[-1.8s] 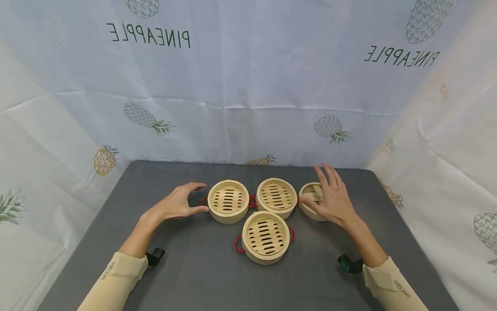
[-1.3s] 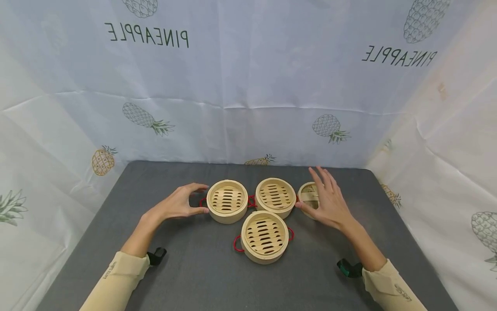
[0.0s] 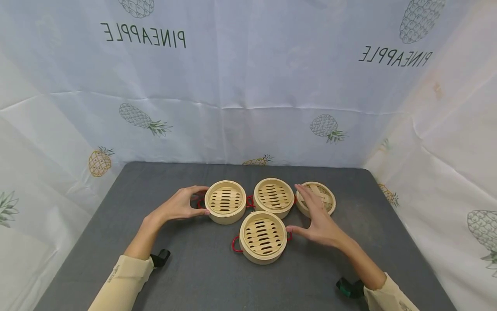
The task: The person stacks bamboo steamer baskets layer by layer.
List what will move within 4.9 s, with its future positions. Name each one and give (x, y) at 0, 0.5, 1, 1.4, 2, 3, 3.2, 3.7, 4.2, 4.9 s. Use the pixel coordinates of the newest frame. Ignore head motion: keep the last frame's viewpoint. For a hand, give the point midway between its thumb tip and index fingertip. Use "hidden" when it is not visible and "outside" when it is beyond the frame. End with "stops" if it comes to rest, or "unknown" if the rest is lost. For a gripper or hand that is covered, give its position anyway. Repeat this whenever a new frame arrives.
right hand: (291, 209) (288, 219) (281, 230) (278, 232) (278, 236) (268, 240) (266, 240) (265, 242) (263, 240) (261, 231)

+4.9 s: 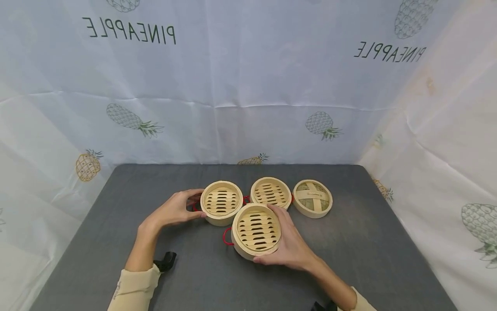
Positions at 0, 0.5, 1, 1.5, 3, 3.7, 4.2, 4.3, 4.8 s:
bamboo steamer basket with red handles: (257, 231) (255, 217) (249, 207) (247, 199) (232, 186) (227, 189) (224, 192) stops
right hand: (259, 232) (257, 219) (252, 209) (250, 200) (235, 187) (229, 189) (226, 191) stops

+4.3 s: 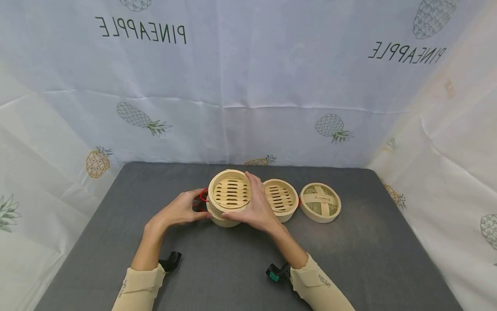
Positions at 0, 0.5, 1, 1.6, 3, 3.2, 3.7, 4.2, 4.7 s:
right hand: (233, 192) (231, 194) (230, 194) (229, 194) (231, 194) (231, 194) (232, 192) (245, 187) (260, 183)

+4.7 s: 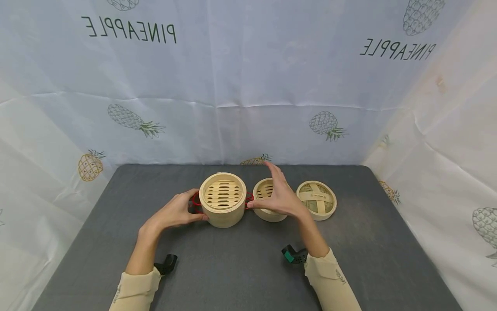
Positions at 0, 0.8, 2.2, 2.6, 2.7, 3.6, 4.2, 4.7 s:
right hand: (255, 182) (269, 183) (270, 194) (271, 196) (271, 196) (271, 195) (272, 193) (274, 192)

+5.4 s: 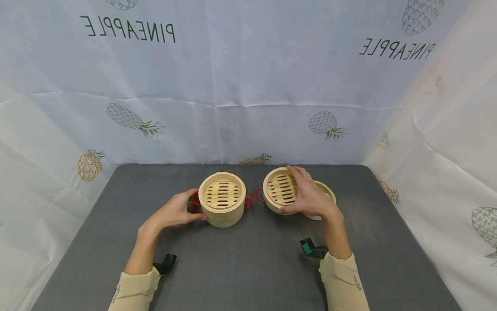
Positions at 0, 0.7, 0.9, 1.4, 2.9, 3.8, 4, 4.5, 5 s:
bamboo steamer basket with red handles: (283, 189) (284, 186) (283, 185) (283, 184) (276, 181) (268, 180) (267, 180) (262, 179) (252, 181)
right hand: (283, 189) (284, 185) (283, 184) (283, 183) (277, 180) (268, 179) (266, 179) (261, 177) (251, 179)

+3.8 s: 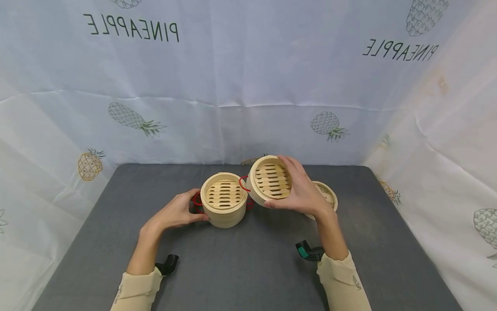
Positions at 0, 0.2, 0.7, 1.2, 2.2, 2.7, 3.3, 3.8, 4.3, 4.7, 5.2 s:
bamboo steamer basket with red handles: (271, 181) (269, 181) (265, 180) (255, 181) (241, 181) (233, 183) (229, 183) (224, 184) stops
right hand: (271, 179) (269, 179) (264, 178) (254, 179) (240, 180) (233, 181) (227, 181) (222, 182) stops

